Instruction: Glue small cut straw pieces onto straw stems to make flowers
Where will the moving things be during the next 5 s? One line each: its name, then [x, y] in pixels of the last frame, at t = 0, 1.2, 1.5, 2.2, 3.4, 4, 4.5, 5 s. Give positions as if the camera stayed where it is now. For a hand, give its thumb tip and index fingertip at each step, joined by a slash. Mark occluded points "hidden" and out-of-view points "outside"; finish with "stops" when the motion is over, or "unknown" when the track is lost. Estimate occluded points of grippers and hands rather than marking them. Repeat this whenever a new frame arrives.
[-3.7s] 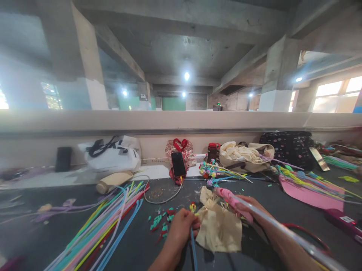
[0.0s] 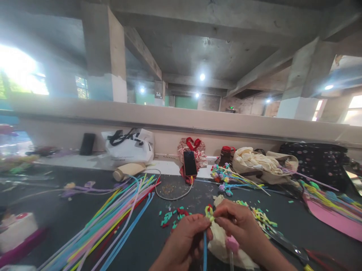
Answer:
blue stem with red and yellow flower: [209, 215] [217, 226] [217, 226] [216, 227] [217, 231] [211, 214] stops
left hand: [213, 220]/[210, 235] [218, 228]/[217, 244] [218, 230]/[218, 242] [216, 229]/[217, 240] [223, 237]/[216, 245] [214, 219]/[211, 227] [211, 221]/[212, 225] [212, 221]/[212, 228]
right hand: [217, 219]/[215, 223] [225, 219]/[223, 224] [224, 217]/[224, 225] [225, 222]/[222, 228] [219, 223]/[218, 230] [225, 211]/[220, 208] [209, 221]/[210, 222] [210, 221]/[211, 224]

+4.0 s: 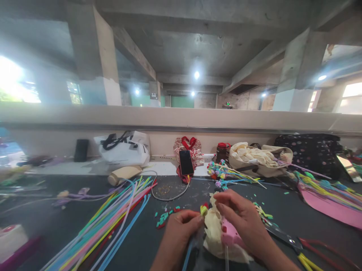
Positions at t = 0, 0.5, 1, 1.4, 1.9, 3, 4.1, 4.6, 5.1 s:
blue stem with red and yellow flower: [204, 212] [204, 211] [204, 211] [204, 210] [201, 208] [204, 204] [200, 211] [199, 209] [202, 206]
left hand: [206, 217]/[204, 224] [204, 218]/[205, 222] [205, 219]/[205, 226] [207, 221]/[207, 225] [202, 214]/[204, 218] [205, 228]/[204, 212] [206, 218]/[202, 217] [201, 213]/[198, 216] [204, 213]/[199, 214]
right hand: [217, 208]/[212, 205] [202, 219]/[204, 219] [203, 219]/[204, 221] [204, 216]/[205, 221] [203, 211]/[201, 218] [204, 210]/[203, 214] [207, 220]/[205, 223] [202, 220]/[202, 222] [204, 214]/[204, 219]

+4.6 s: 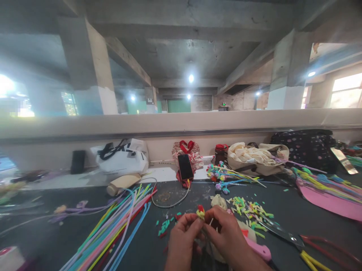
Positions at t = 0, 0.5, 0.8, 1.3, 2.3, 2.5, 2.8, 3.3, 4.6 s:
blue stem with red and yellow flower: [200, 214] [203, 210] [204, 214] [198, 213] [205, 221] [206, 224] [206, 224] [206, 221] [207, 219]
left hand: [202, 218]/[199, 221] [204, 218]/[200, 219] [203, 223]/[199, 221] [200, 218]/[199, 219] [207, 224]/[206, 229] [209, 227]/[208, 234] [207, 224]/[207, 232] [206, 223]/[206, 227] [208, 223]/[207, 226]
right hand: [204, 225]/[204, 227] [205, 219]/[205, 224] [204, 222]/[206, 230] [208, 224]/[209, 232] [214, 219]/[209, 217] [215, 224]/[206, 220] [213, 226]/[210, 227] [214, 225]/[211, 225] [209, 225]/[206, 219]

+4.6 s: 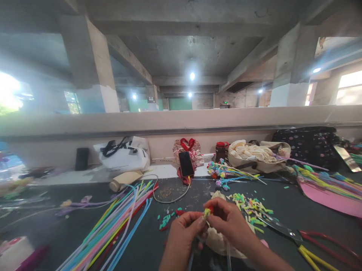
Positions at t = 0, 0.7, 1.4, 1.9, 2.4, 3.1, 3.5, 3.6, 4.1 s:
blue stem with red and yellow flower: [206, 214] [205, 216] [207, 213] [207, 216] [195, 204] [199, 208] [189, 203] [189, 203] [196, 208]
left hand: [207, 217]/[206, 220] [202, 211]/[205, 215] [206, 217]/[204, 221] [211, 221]/[209, 233] [199, 212]/[202, 214] [202, 216]/[205, 221] [191, 210]/[193, 212] [192, 210]/[194, 213] [200, 216]/[200, 224]
right hand: [208, 220]/[205, 213] [209, 215]/[206, 214] [211, 204]/[205, 208] [211, 207]/[205, 215] [208, 207]/[209, 219] [200, 221]/[205, 233] [195, 240]/[202, 248] [196, 237]/[203, 247] [203, 215]/[207, 228]

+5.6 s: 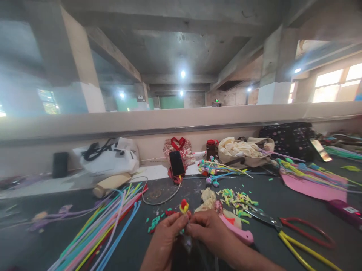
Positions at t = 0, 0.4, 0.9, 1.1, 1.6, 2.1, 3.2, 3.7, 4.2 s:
blue stem with red and yellow flower: [184, 209] [179, 205] [149, 196] [168, 199] [178, 202] [180, 203] stops
left hand: [192, 217]/[192, 217] [186, 212]/[186, 217] [155, 202]/[157, 201] [171, 208]/[173, 208] [180, 211]/[182, 216] [183, 211]/[183, 217] [184, 213]/[184, 219] [183, 213]/[183, 216] [184, 213]/[184, 216]
right hand: [185, 227]/[194, 240] [187, 243]/[194, 253] [215, 207]/[213, 208] [224, 190]/[225, 195] [233, 199]/[231, 202] [233, 195]/[231, 197] [235, 194]/[234, 197] [237, 200]/[234, 202] [234, 194]/[229, 194]

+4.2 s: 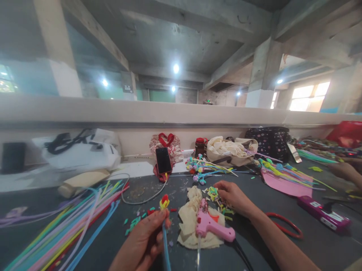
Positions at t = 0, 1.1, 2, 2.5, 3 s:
left hand: [167, 214]/[167, 217] [168, 212]/[168, 219] [173, 213]/[178, 225] [171, 215]/[172, 223] [170, 212]/[168, 224]
right hand: [219, 193]/[215, 192] [166, 208]/[171, 215] [173, 209]/[179, 220] [174, 209]/[176, 213] [197, 193]/[195, 196]

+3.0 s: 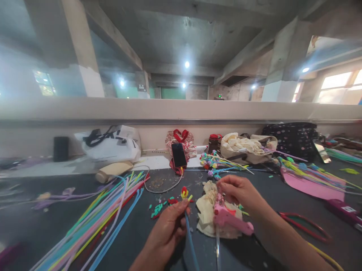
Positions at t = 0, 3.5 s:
blue stem with red and yellow flower: [184, 195] [201, 192]
small yellow cut straw piece: [190, 198] [205, 197]
left hand: [192, 200]/[190, 211] [208, 201]/[208, 204]

